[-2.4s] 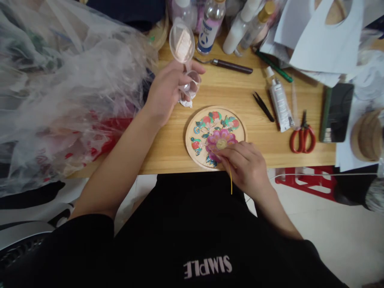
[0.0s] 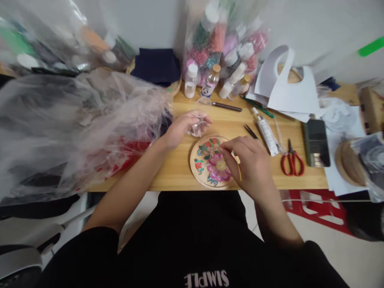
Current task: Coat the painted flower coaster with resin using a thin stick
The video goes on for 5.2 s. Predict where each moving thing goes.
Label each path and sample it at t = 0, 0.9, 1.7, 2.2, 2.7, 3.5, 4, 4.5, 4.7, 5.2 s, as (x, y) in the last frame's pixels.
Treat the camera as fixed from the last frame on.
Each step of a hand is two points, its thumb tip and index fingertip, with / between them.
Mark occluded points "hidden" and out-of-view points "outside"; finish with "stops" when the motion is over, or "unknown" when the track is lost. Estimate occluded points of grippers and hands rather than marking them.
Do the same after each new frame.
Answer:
thin yellow stick: (239, 168) (226, 191) (242, 185) (213, 144) (229, 151) (225, 193) (227, 193) (240, 173) (219, 150) (228, 152)
right hand: (221, 150)/(219, 151) (215, 174)/(213, 173) (226, 164)/(223, 164) (207, 131)/(208, 137) (217, 142)/(215, 143) (213, 173)/(211, 174) (213, 174)/(212, 173) (221, 149)/(220, 149) (211, 135)/(212, 138) (216, 140)/(215, 141)

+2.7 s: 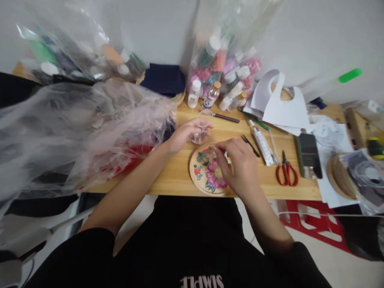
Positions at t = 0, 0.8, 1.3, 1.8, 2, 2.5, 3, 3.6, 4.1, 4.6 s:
thin yellow stick: (227, 157) (223, 198) (224, 198) (237, 178) (218, 156) (226, 158) (227, 198) (224, 198) (232, 176) (208, 151)
right hand: (216, 148)/(215, 149) (211, 178)/(210, 179) (211, 179)/(210, 178) (220, 155)/(219, 155) (211, 142)/(211, 144) (216, 146)/(215, 148) (215, 178)/(213, 176) (213, 178)/(210, 175) (222, 153)/(219, 153) (209, 139)/(207, 139)

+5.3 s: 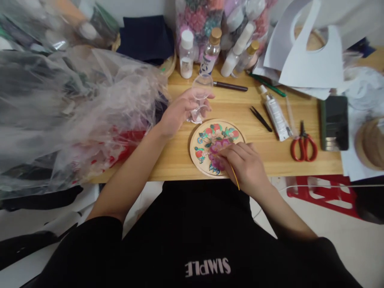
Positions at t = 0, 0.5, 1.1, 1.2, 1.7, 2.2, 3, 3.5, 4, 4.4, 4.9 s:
clear plastic cup with hinged lid: (199, 110) (199, 110) (199, 110) (200, 110) (200, 110) (199, 110) (197, 109) (197, 110) (209, 110) (232, 107) (241, 110)
thin yellow stick: (235, 175) (231, 175) (225, 140) (217, 136) (234, 145) (238, 183) (235, 183) (243, 139) (234, 107) hidden hidden
left hand: (200, 103)/(210, 98) (199, 103)/(210, 98) (199, 108)/(210, 100) (199, 108)/(211, 100) (199, 107)/(212, 99) (199, 103)/(210, 101) (199, 97)/(210, 100) (196, 103)/(209, 100) (205, 105)/(219, 101) (228, 107)/(241, 102) (244, 95)/(245, 105)
right hand: (219, 156)/(218, 156) (215, 157)/(216, 157) (214, 120)/(214, 124) (211, 117)/(212, 123) (218, 124)/(216, 127) (222, 163)/(220, 161) (220, 162)/(215, 159) (235, 137)/(235, 140) (237, 108)/(233, 114) (233, 110)/(228, 111) (255, 101)/(245, 108)

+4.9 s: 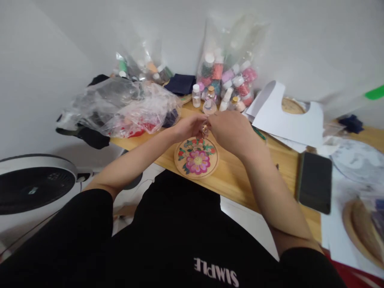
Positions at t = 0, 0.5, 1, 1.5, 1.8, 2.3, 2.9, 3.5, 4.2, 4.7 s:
clear plastic cup with hinged lid: (206, 127) (185, 120) (200, 122) stops
thin yellow stick: hidden hidden (201, 121) (207, 123) (208, 124) (216, 131) (214, 132) (214, 132) (215, 132) (215, 127)
left hand: (208, 119)/(209, 125) (184, 113)/(184, 116) (200, 116)/(207, 120) (201, 116)/(209, 118) (202, 117)/(212, 119) (205, 118)/(215, 121) (203, 121)/(213, 121) (202, 121)/(212, 122) stops
right hand: (213, 124)/(212, 128) (186, 119)/(187, 121) (196, 121)/(202, 127) (202, 124)/(203, 127) (205, 123)/(205, 126) (207, 125)/(207, 127) (206, 126)/(207, 128) (207, 126)/(206, 128) (208, 126)/(208, 129) (208, 123)/(209, 128)

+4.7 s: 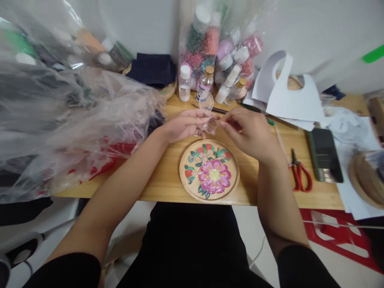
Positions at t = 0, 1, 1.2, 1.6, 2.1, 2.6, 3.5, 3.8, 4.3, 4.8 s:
thin yellow stick: (231, 126) (232, 150) (232, 150) (244, 139) (226, 132) (231, 132) (211, 170) (217, 173) (213, 159) (261, 117)
left hand: (209, 122)/(218, 120) (203, 110)/(215, 116) (205, 111)/(215, 116) (206, 115)/(213, 117) (207, 121)/(213, 117) (207, 121)/(215, 117) (204, 112)/(215, 118) (205, 112)/(214, 119) (205, 112)/(215, 117) (207, 118)/(213, 118)
right hand: (220, 124)/(220, 129) (221, 148)/(221, 152) (222, 148)/(221, 151) (232, 135)/(232, 140) (216, 125)/(215, 128) (219, 126)/(218, 131) (199, 171)/(198, 176) (197, 171)/(195, 174) (206, 161)/(206, 164) (225, 130)/(226, 135)

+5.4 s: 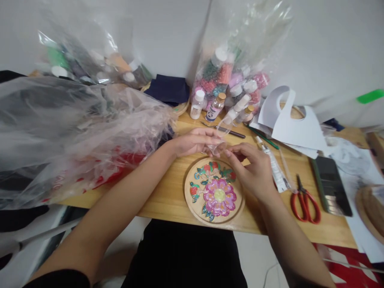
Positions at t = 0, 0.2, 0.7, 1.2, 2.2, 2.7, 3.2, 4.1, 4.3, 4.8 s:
thin yellow stick: (235, 154) (234, 154) (235, 155) (239, 153) (244, 223) (239, 232) (235, 230) (241, 191) (253, 169) (236, 158)
left hand: (223, 143)/(222, 142) (222, 143)/(223, 143) (224, 145)/(223, 143) (223, 144)/(223, 142) (218, 133)/(223, 141) (219, 132)/(223, 141) (218, 131)/(223, 141) (220, 136)/(222, 141) (221, 144)/(223, 142) (221, 149)/(225, 142)
right hand: (226, 152)/(225, 156) (224, 152)/(224, 157) (225, 153)/(224, 157) (229, 150)/(229, 157) (219, 200)/(216, 198) (218, 204)/(216, 203) (217, 203)/(218, 205) (227, 189)/(228, 190) (239, 165)/(241, 170) (225, 153)/(224, 156)

